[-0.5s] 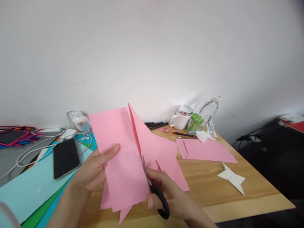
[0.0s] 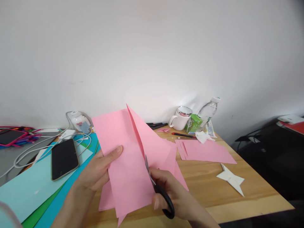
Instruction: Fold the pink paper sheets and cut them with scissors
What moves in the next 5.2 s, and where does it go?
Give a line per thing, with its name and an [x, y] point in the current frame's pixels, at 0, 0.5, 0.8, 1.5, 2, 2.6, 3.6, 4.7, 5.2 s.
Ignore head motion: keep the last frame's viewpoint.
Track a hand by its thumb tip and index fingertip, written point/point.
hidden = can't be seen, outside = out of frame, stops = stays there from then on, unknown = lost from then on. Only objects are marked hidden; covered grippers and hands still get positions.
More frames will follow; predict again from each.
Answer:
black-handled scissors: [157, 188] [160, 185] [162, 183] [162, 183] [161, 184] [162, 184] [164, 184] hidden [166, 181]
folded pink paper sheet: [133, 156] [135, 156] [137, 156] [138, 157] [138, 157] [139, 157] [140, 160] stops
left hand: [125, 149]/[130, 144] [128, 149]/[132, 147] [129, 149]/[133, 146] [130, 148]/[134, 145] [131, 148]/[135, 146] [131, 148]/[135, 145] [132, 150]/[137, 146] [132, 149]/[138, 148] [134, 147]/[139, 148]
right hand: [157, 209]/[144, 197] [161, 202]/[146, 196] [166, 196]/[152, 197] [168, 200]/[153, 193] [168, 203]/[152, 194] [170, 209]/[150, 192] [175, 208]/[156, 195] unknown

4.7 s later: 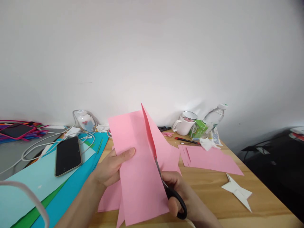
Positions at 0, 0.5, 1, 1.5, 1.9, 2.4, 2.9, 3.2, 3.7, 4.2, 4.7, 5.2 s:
folded pink paper sheet: [144, 161] [145, 161] [146, 161] [148, 160] [148, 160] [148, 161] stops
left hand: [137, 150]/[142, 149] [138, 148]/[144, 150] [139, 148]/[145, 145] [139, 148]/[145, 145] [140, 148]/[145, 148] [141, 148]/[146, 146] [142, 148]/[147, 148] [143, 147]/[148, 148] [142, 147]/[147, 147] [145, 149]/[148, 150] [148, 150]/[152, 152] [147, 149]/[150, 149]

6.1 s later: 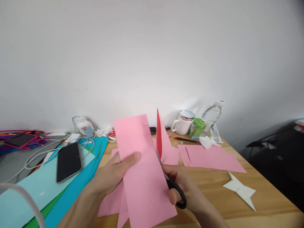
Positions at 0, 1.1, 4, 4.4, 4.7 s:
black-handled scissors: [170, 182] [168, 180] [161, 147] [159, 148] [156, 153]
folded pink paper sheet: [145, 164] [143, 165] [127, 138] [118, 136] [114, 137]
left hand: [140, 154]/[145, 154] [139, 155]/[145, 153] [138, 148]/[141, 154] [133, 145]/[132, 147] [129, 148]/[130, 161]
right hand: [176, 205]/[154, 188] [172, 200]/[156, 189] [150, 149]/[154, 138] [154, 148]/[151, 143] [149, 155]/[150, 153]

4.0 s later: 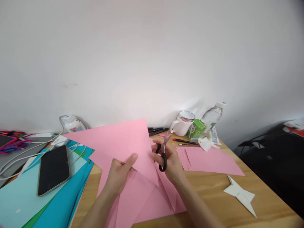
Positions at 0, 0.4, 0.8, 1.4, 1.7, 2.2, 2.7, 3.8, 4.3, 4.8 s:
black-handled scissors: [162, 154] [161, 154] [157, 161] [162, 156] [154, 167] [154, 172] stops
folded pink paper sheet: [123, 143] [113, 141] [109, 141] [117, 149] [108, 146] [109, 150] [110, 147] [119, 144] [114, 145] [114, 145]
left hand: [137, 154]/[139, 161] [131, 151]/[130, 153] [127, 154]/[127, 170] [139, 158]/[137, 164] [128, 155]/[123, 169] [135, 157]/[132, 178] [135, 157]/[133, 176] [134, 156]/[132, 172] [135, 157]/[134, 176] [135, 157]/[134, 178]
right hand: [150, 156]/[154, 143] [154, 154]/[151, 148] [150, 163]/[149, 160] [150, 157]/[154, 153] [157, 178]/[143, 169] [150, 185]/[138, 173] [147, 180]/[141, 177] [151, 174]/[147, 181] [139, 179]/[140, 181] [137, 178]/[138, 176]

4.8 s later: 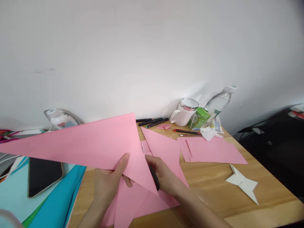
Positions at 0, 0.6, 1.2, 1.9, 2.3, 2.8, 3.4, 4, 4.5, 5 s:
black-handled scissors: [152, 170] [151, 170] [152, 169] [152, 167] [152, 166] [152, 166] [152, 166] [153, 166] stops
folded pink paper sheet: [104, 143] [105, 143] [109, 143] [111, 143] [115, 144] [115, 144] [115, 144] [115, 144] [118, 146] [119, 146]
left hand: [130, 155]/[130, 180] [130, 155]/[130, 177] [133, 156]/[133, 180] [133, 156]/[133, 181] [135, 158]/[133, 182] [134, 157]/[134, 181] [135, 158]/[134, 182] [135, 157]/[134, 182] [137, 159]/[136, 181] [138, 159]/[137, 182]
right hand: [133, 180]/[134, 177] [132, 179]/[134, 175] [134, 177]/[136, 169] [137, 175]/[140, 171] [137, 174]/[141, 169] [138, 176]/[142, 169] [139, 176]/[148, 169] [137, 172]/[146, 170] [140, 171]/[144, 167] [139, 168]/[145, 166]

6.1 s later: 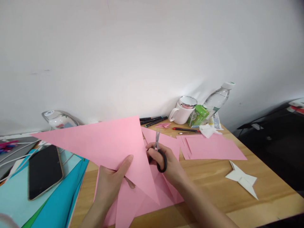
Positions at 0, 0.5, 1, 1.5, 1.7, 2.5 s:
black-handled scissors: [158, 154] [163, 150] [154, 160] stops
folded pink paper sheet: [112, 144] [122, 153] [119, 154] [116, 154] stops
left hand: [134, 157]/[133, 177] [129, 154]/[124, 146] unknown
right hand: [147, 153]/[147, 152] [148, 153]/[154, 146] [145, 167]/[145, 160] [144, 169]/[143, 165] [143, 170]/[145, 165] [143, 169]/[151, 165]

